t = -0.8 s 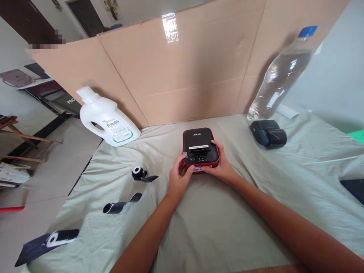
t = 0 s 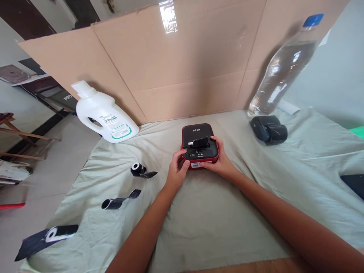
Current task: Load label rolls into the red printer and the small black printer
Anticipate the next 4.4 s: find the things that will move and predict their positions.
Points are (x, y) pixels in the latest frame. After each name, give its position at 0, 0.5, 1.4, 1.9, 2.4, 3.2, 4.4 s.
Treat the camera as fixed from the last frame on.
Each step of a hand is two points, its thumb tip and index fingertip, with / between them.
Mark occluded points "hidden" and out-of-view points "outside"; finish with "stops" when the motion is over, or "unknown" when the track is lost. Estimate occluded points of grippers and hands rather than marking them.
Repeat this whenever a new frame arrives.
left hand: (188, 161)/(187, 152) (187, 161)/(185, 151) (187, 162)/(185, 149) (190, 163)/(180, 143) stops
right hand: (200, 165)/(210, 138) (201, 165)/(212, 134) (200, 164)/(216, 132) (201, 164)/(215, 133) (201, 164)/(215, 132) (204, 136)/(197, 136) (126, 153)/(123, 146)

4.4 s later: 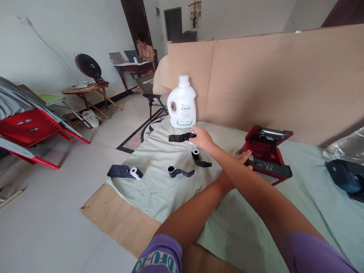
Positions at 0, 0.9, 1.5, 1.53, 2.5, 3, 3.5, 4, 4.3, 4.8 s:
black label roll with long tail: (192, 136) (188, 142) stops
thin black label roll: (173, 171) (173, 171) (173, 171) (173, 171) (261, 154) (266, 157) (271, 159) hidden hidden hidden
left hand: (253, 168)/(252, 151) (254, 168)/(251, 152) (256, 172)/(249, 151) (256, 171)/(249, 151) (255, 175)/(260, 160) (256, 176)/(264, 165) (263, 178)/(271, 166) (258, 177)/(265, 163) (258, 174)/(258, 155) (258, 175)/(260, 155)
right hand: (192, 139)/(191, 133) (186, 138)/(182, 132) (181, 162)/(176, 156) (179, 167)/(174, 161) (266, 154)/(258, 150) (267, 153)/(262, 153) (296, 136)/(290, 136) (285, 159)/(282, 145) (285, 161)/(278, 146) (289, 158)/(278, 146)

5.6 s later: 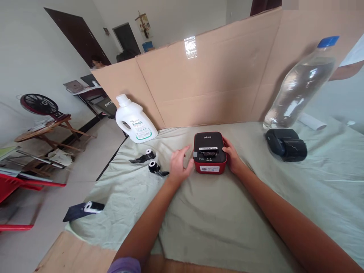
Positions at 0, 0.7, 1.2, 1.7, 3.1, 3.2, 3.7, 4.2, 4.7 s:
red and black label printer: (209, 152) (209, 153) (209, 153) (209, 153) (210, 153) (211, 153) (171, 134) (145, 144) (148, 144)
black label roll with long tail: (150, 154) (145, 154) (132, 166) (116, 179) (123, 190) stops
left hand: (190, 158)/(190, 146) (148, 155)/(148, 152) (133, 166)/(130, 158) (118, 179)/(120, 171) (193, 150)/(197, 149) (194, 150)/(201, 150) (158, 134)/(164, 135) unknown
right hand: (221, 148)/(218, 136) (221, 147)/(217, 137) (221, 148)/(217, 136) (221, 147)/(217, 136) (224, 156)/(220, 143) (215, 165)/(219, 144) (169, 150)/(176, 122) (144, 152)/(147, 133) (176, 158)/(176, 147)

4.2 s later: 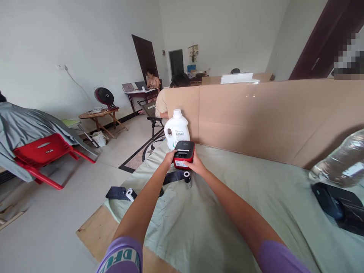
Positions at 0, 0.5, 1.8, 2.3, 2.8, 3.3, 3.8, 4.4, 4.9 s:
small black printer: (340, 207) (340, 207) (264, 201) (246, 201) stops
right hand: (183, 162)/(189, 147) (212, 179)/(211, 167) (259, 206)/(290, 200) (239, 203)/(266, 194) (268, 213)/(259, 203) (259, 217)/(258, 199) (259, 217)/(258, 201) stops

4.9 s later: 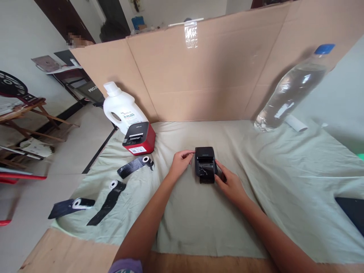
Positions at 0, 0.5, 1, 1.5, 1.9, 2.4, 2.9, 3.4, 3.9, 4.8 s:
curled black label roll: hidden hidden hidden hidden (206, 156) (206, 156) (206, 156) (205, 155) (170, 159) (130, 183)

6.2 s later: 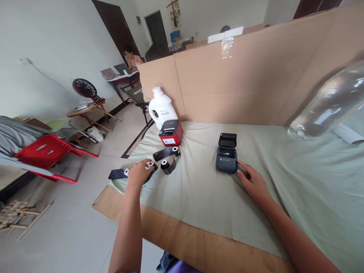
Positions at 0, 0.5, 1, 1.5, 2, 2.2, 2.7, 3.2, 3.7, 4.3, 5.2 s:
black label roll with long tail: (150, 166) (175, 156) (224, 155) (226, 149) (226, 152) (225, 152) (225, 152) (225, 154) hidden hidden hidden
left hand: (152, 167)/(151, 162) (176, 160)/(173, 153) (226, 157)/(218, 149) (226, 164)/(220, 154) (226, 164)/(223, 158) (225, 164)/(223, 159) (223, 167)/(225, 164) (223, 172)/(227, 171) (223, 173)/(228, 172) (223, 172)/(228, 171) (219, 159)/(221, 154)
right hand: (238, 171)/(236, 161) (231, 167)/(227, 161) (227, 158)/(220, 153) (229, 151)/(225, 147) (228, 152)/(227, 150) (228, 152)/(227, 150) (232, 143)/(232, 143) (231, 141)/(237, 144) (228, 151)/(226, 144) (227, 153)/(226, 145) (229, 155)/(228, 145)

